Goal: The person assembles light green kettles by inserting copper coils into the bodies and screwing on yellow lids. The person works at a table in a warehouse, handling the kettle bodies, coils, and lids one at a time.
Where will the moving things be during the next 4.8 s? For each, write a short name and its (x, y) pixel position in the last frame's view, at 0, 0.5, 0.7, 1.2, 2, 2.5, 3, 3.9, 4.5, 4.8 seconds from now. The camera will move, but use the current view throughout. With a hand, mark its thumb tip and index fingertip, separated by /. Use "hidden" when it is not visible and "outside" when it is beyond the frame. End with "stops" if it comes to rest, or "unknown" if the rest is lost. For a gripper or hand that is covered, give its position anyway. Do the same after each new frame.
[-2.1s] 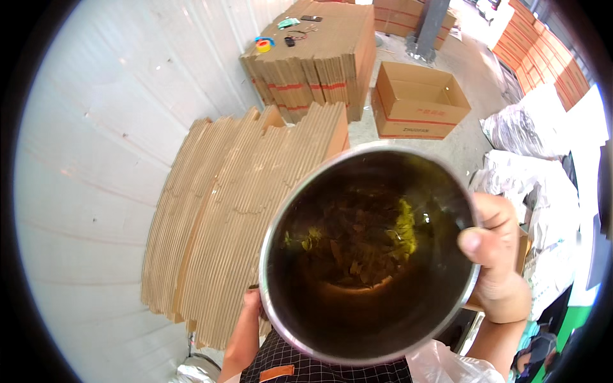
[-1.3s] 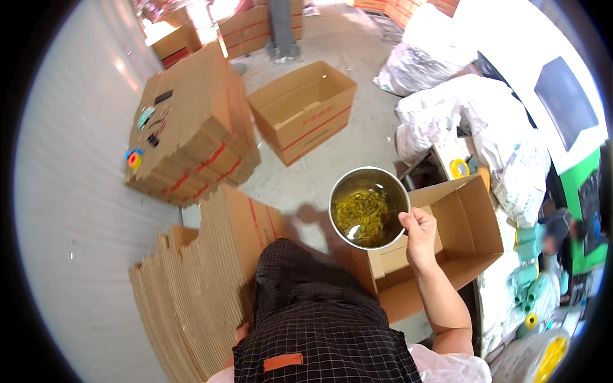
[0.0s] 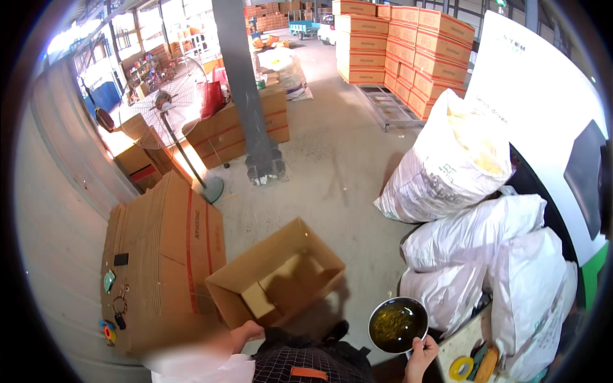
stainless steel mug: (397, 326) (416, 210) (405, 164) (367, 107) (283, 84) (266, 97) (264, 83) stops
salmon-red thermos flask: hidden hidden hidden hidden (233, 83) (233, 83) (232, 83) (249, 50) (276, 61) (277, 65)
white thermos stopper: hidden hidden hidden hidden (230, 67) (230, 67) (228, 69) (248, 36) (268, 45) (267, 52)
left hand: (265, 328)/(261, 333) (315, 263)/(310, 267) (319, 209)/(317, 212) (313, 167)/(310, 171) (282, 91)/(281, 93) (291, 99)/(292, 102) (289, 101)/(290, 102) (270, 84)/(269, 86) (273, 61)/(268, 60) (268, 66)/(268, 68)
right hand: (416, 339)/(415, 347) (432, 211)/(433, 219) (418, 160)/(417, 168) (377, 103)/(382, 105) (289, 80)/(292, 81) (271, 92)/(273, 94) (238, 78)/(236, 81) (254, 47)/(256, 49) (280, 60)/(283, 59) (282, 63)/(285, 63)

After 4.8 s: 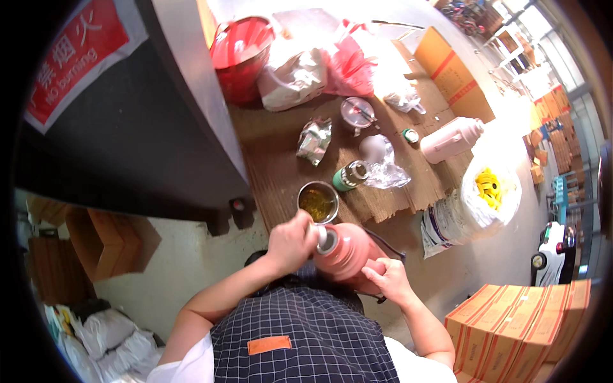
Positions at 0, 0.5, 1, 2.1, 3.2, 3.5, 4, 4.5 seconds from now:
salmon-red thermos flask: (347, 256) (361, 250) (370, 250) (364, 240) (422, 103) (409, 101) (405, 106) (405, 106)
white thermos stopper: (319, 235) (250, 250) (239, 255) (329, 215) (449, 76) (435, 78) stops
small white plastic bag: (403, 98) (403, 98) (403, 98) (403, 98) (403, 98) (403, 98) (403, 96) (394, 87)
left hand: (315, 226)/(308, 225) (245, 244)/(250, 254) (235, 249)/(243, 258) (327, 214)/(326, 199) (373, 198)/(365, 190) (371, 206)/(367, 199) (369, 204)/(361, 201) (363, 214)/(355, 210)
right hand: (364, 270)/(375, 274) (360, 240)/(375, 242) (363, 233)/(380, 234) (374, 245)/(388, 254) (439, 110)/(438, 122) (425, 109)/(423, 118) (412, 100)/(414, 93) (398, 86)/(396, 79)

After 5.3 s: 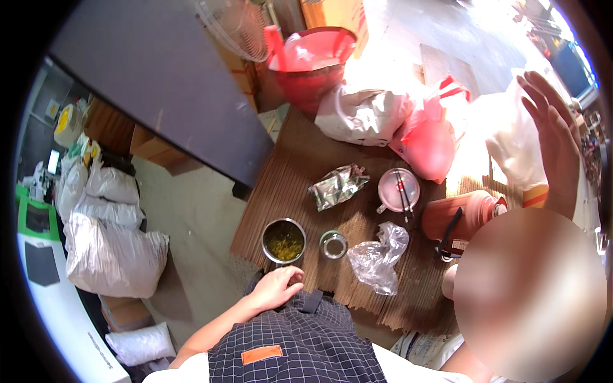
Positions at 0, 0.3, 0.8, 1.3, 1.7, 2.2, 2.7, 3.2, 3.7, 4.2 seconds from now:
small white plastic bag: (515, 139) (359, 122) (259, 173) (242, 185) hidden hidden hidden hidden hidden hidden
left hand: (301, 286)/(300, 275) (259, 295)/(256, 283) (196, 291)/(195, 284) (148, 221)/(150, 217) (142, 270)/(144, 269) (109, 172)/(111, 173) (106, 171)/(107, 174) (103, 101)/(103, 99) (114, 91)/(113, 94) (109, 92)/(108, 95)
right hand: (556, 107)/(534, 75) (430, 100)/(403, 93) (263, 190)/(268, 184) (206, 209)/(206, 209) (130, 161)/(133, 160) (160, 156)/(159, 158) (117, 119)/(119, 119) (134, 88)/(134, 90) (140, 62)/(142, 61) (135, 63)/(142, 56)

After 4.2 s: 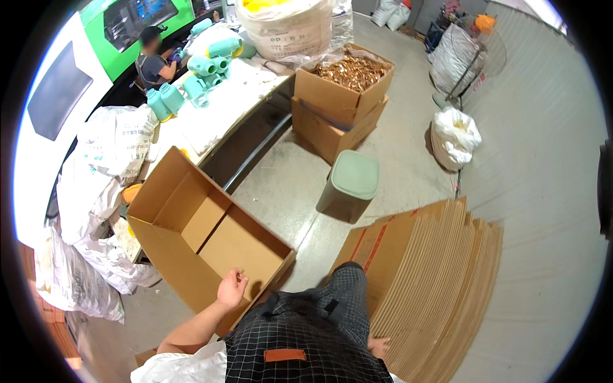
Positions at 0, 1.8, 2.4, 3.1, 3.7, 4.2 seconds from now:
orange zip pouch: (131, 193) (131, 193) (155, 197) (160, 173) (160, 157) (141, 104)
grey-green work glove: hidden (133, 159) (151, 178) stops
left hand: (246, 279)/(240, 273) (194, 128)/(193, 132) (156, 201)/(159, 206) (162, 177)/(165, 179) (173, 155)/(174, 158) (156, 93)/(147, 90)
right hand: (370, 326)/(389, 339) (293, 100)/(293, 102) (242, 106)/(247, 106) (216, 104)/(219, 107) (191, 75)/(191, 76) (174, 97)/(168, 94)

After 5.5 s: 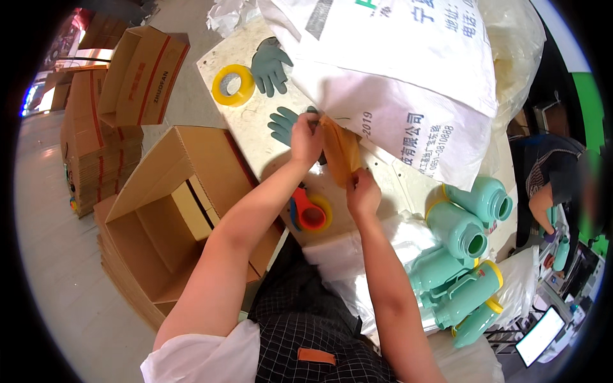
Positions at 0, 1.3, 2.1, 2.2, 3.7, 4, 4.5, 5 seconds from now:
orange zip pouch: (340, 150) (353, 170) (356, 157) (355, 158) hidden hidden hidden hidden
small patterned knife: hidden hidden hidden hidden outside outside (353, 382) outside
left hand: (318, 128)/(316, 121) (344, 140)/(336, 132) (328, 189)/(338, 182) (329, 191)/(339, 182) (372, 374)/(376, 377) outside outside outside
right hand: (352, 182)/(354, 178) (360, 178)/(363, 178) (363, 169)/(365, 165) (364, 167)/(365, 164) outside outside outside/(352, 381) outside

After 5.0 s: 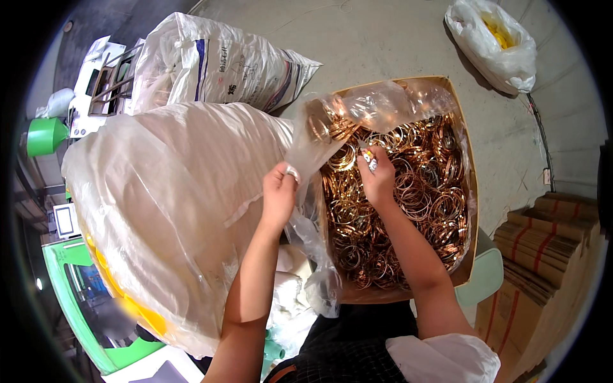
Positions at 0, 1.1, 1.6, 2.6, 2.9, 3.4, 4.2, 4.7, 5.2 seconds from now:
small patterned knife: (368, 157) (393, 105) (485, 70) (407, 171) (411, 176) (382, 126) (420, 127) (399, 146) (446, 146)
clear plastic liner bag: (321, 139) (333, 141) (359, 129) (389, 156) (403, 153) (409, 164) (410, 171) (403, 175) (403, 181)
left hand: (291, 174)/(297, 179) (294, 194)/(300, 194) (244, 157)/(248, 157) (347, 165)/(360, 174) (386, 159)/(390, 160) (386, 168)/(393, 169) (366, 183)/(375, 184) (361, 196)/(369, 197) (347, 212)/(355, 213)
right hand: (358, 157)/(365, 153) (387, 111)/(391, 103) (472, 73)/(474, 72) (391, 174)/(391, 170) (400, 175)/(401, 171) (392, 135)/(397, 133) (437, 132)/(438, 130) (418, 147)/(421, 143) (432, 149)/(442, 150)

